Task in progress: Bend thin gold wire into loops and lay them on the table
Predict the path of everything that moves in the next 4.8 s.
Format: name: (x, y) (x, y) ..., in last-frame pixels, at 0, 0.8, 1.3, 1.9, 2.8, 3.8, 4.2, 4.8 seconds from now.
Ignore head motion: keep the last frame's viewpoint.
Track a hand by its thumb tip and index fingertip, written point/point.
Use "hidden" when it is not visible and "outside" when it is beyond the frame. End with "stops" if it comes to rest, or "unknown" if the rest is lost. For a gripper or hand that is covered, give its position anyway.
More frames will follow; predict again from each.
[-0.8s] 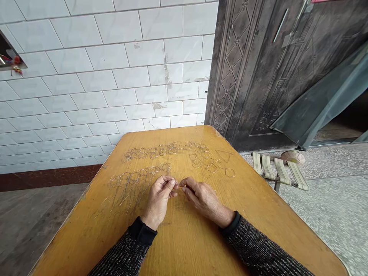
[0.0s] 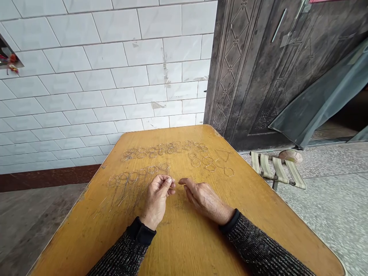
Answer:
thin gold wire: (177, 184) (175, 180) (177, 179) (173, 179) (176, 165) (178, 182) (185, 185) (180, 192)
left hand: (172, 179)/(170, 181) (168, 177)/(166, 179) (168, 177)/(166, 179) (164, 175)/(161, 176) (154, 169)/(157, 166) (182, 189)/(184, 192) (192, 203)/(193, 207) (172, 186)/(179, 185)
right hand: (186, 188)/(180, 184) (187, 186)/(181, 183) (189, 182)/(184, 181) (190, 185)/(183, 186) (187, 178)/(188, 183) (185, 179)/(185, 186) (184, 182)/(184, 189) (180, 191)/(185, 199)

